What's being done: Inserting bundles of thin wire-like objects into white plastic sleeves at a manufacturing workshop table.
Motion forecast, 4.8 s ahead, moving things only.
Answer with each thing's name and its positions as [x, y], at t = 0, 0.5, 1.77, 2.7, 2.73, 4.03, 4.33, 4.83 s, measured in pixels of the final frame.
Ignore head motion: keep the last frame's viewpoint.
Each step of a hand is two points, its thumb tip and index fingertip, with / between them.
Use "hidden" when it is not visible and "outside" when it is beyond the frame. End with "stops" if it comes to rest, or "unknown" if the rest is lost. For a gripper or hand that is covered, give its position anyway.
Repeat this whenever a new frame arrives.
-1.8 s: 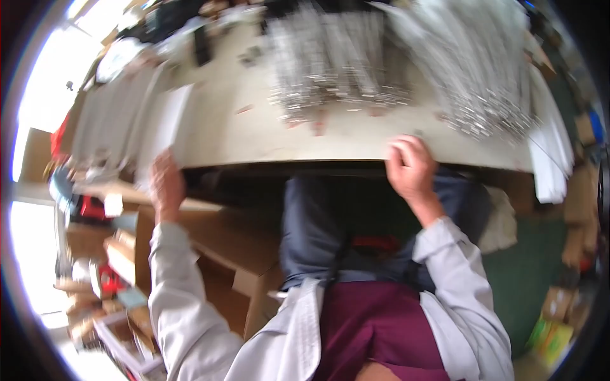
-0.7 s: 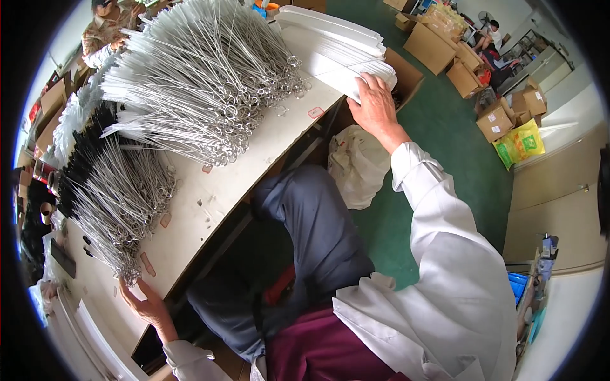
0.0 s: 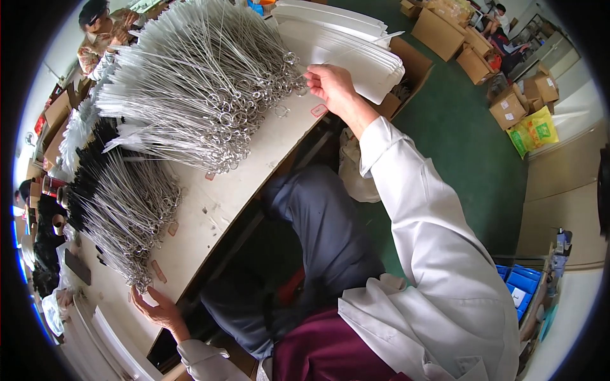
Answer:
bunch of white-bristled wire brushes: hidden [357, 73] [328, 95] [311, 100] [313, 100] [296, 103] [301, 107] [322, 122]
left hand: [145, 288]/[131, 285] [144, 289]/[130, 286] [144, 289]/[128, 286] [230, 162]/[235, 135] [243, 146]/[251, 117] [286, 76]/[285, 65] stops
right hand: [309, 66]/[308, 70] [302, 73]/[297, 82] [289, 80]/[287, 82] [294, 86]/[291, 87] [293, 86]/[290, 87] [307, 100]/[303, 102] [332, 121]/[327, 120] [371, 153]/[364, 147]

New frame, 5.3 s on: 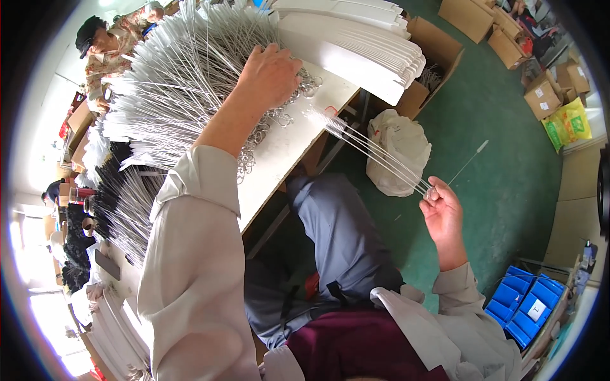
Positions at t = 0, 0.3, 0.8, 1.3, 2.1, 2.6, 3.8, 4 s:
bunch of white-bristled wire brushes: [374, 152] [374, 160] [369, 166] [362, 165] [250, 177] [231, 220] [194, 242] [187, 238]
left hand: [296, 77]/[292, 64] [301, 77]/[294, 60] [307, 68]/[293, 52] [303, 72]/[288, 58] [273, 193]/[295, 194] [228, 210]/[251, 212] [182, 232]/[202, 233] [179, 233]/[199, 236]
right hand: [438, 185]/[431, 178] [425, 192]/[416, 196] [402, 208]/[396, 218] [402, 211]/[388, 221] [313, 231]/[302, 245] [276, 251]/[281, 266] [277, 247]/[269, 246] [281, 262]/[274, 255]

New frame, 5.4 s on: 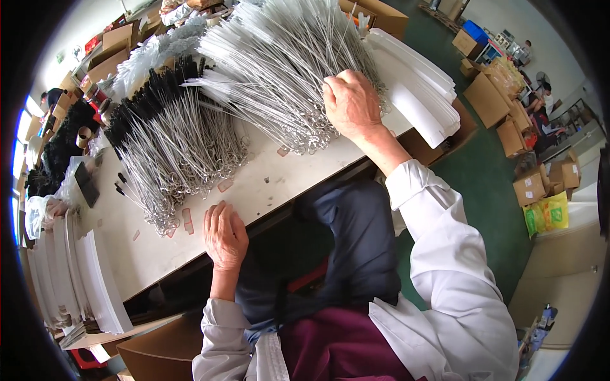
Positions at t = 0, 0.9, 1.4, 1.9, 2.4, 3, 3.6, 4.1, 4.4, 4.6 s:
long white packaging sleeve: [417, 93] [417, 90] [425, 89] [242, 195] [213, 248] [204, 243] [202, 247] [205, 253] [210, 254] [212, 253]
left hand: [232, 216]/[228, 205] [225, 215]/[224, 208] [225, 216]/[223, 208] [276, 252]/[272, 232] [256, 246]/[238, 207] [234, 235]/[217, 204] [237, 238]/[223, 206] [239, 243]/[227, 212] [242, 245]/[231, 216] [243, 240]/[231, 211]
right hand: [325, 87]/[332, 88] [422, 131]/[428, 112] [442, 131]/[452, 116] [344, 208]/[339, 170] [284, 226]/[262, 206] [273, 218]/[269, 193] [260, 216]/[263, 206] [263, 209]/[267, 216] [271, 216]/[274, 205] [271, 225]/[257, 193]

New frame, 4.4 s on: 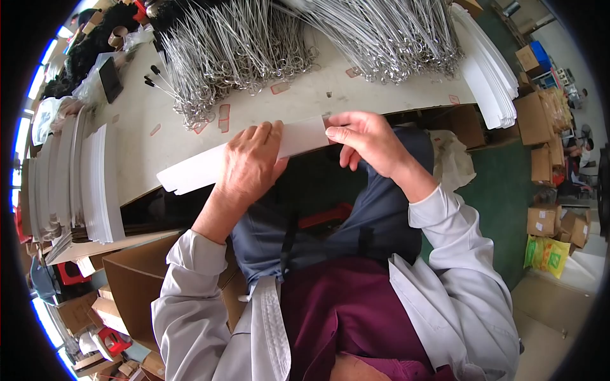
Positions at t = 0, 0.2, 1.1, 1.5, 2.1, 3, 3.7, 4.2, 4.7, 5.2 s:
long white packaging sleeve: [248, 154] [251, 152] [266, 133] [263, 115] [272, 127] [284, 170] [293, 173] [299, 184] [301, 187] [300, 198]
left hand: [279, 159]/[278, 123] [282, 152]/[280, 117] [273, 151]/[264, 114] [271, 128]/[258, 101] [280, 147]/[262, 112] [275, 201]/[262, 163] [298, 196]/[281, 160] [309, 200]/[293, 163] [312, 200]/[299, 172] [319, 208]/[293, 177]
right hand: [327, 132]/[329, 124] [322, 142]/[321, 102] [311, 132]/[301, 105] [310, 115]/[295, 90] [288, 150]/[276, 112] [321, 150]/[305, 137] [310, 175]/[308, 166] [307, 190]/[307, 190] [311, 189]/[310, 169] [308, 188]/[307, 187]

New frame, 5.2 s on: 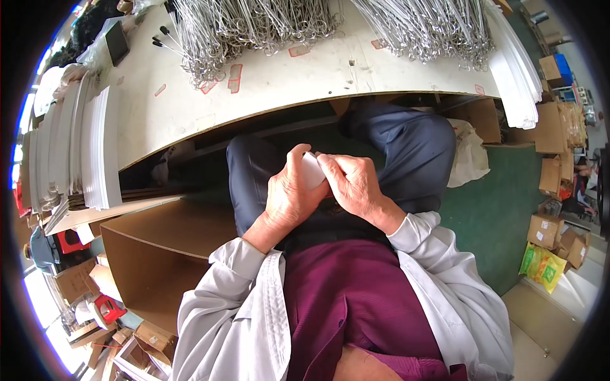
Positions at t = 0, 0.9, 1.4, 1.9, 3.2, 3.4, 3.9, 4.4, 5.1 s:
long white packaging sleeve: [311, 170] [312, 169] [311, 174] [306, 172] [175, 116] [163, 117] [141, 133] [146, 118] [144, 106]
left hand: [329, 182]/[306, 146] [320, 182]/[304, 161] [319, 186]/[304, 163] [319, 185]/[298, 158] [179, 129]/[177, 93] [164, 133]/[165, 100] [153, 114]/[134, 110] [154, 102]/[136, 98] [152, 91]/[137, 80]
right hand: [321, 159]/[319, 158] [321, 148]/[325, 156] [319, 154]/[326, 160] [312, 169]/[311, 148] [318, 95]/[320, 77] [319, 82]/[320, 76] [322, 77]/[322, 77] [319, 82]/[321, 82] [472, 33]/[475, 32]

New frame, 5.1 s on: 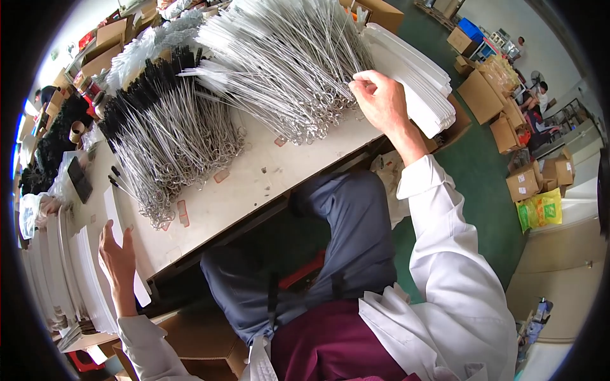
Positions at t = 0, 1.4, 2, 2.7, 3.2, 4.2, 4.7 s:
bunch of white-bristled wire brushes: hidden [286, 82] [273, 104] [239, 126] [238, 127] [176, 110] [167, 204]
bunch of black-bristled wire brushes: hidden hidden hidden hidden [162, 149] [92, 206] [192, 243]
left hand: [124, 231]/[109, 221] [296, 112]/[305, 121] [287, 173]/[294, 174] [205, 169]/[200, 168] [179, 173]/[179, 177] [39, 270]/[40, 249] [130, 217]/[141, 226]
right hand: [353, 84]/[356, 80] [303, 136]/[303, 131] [283, 117]/[266, 134] [252, 154]/[250, 167] [250, 155]/[248, 169] [185, 121]/[184, 138] [207, 220]/[214, 237]

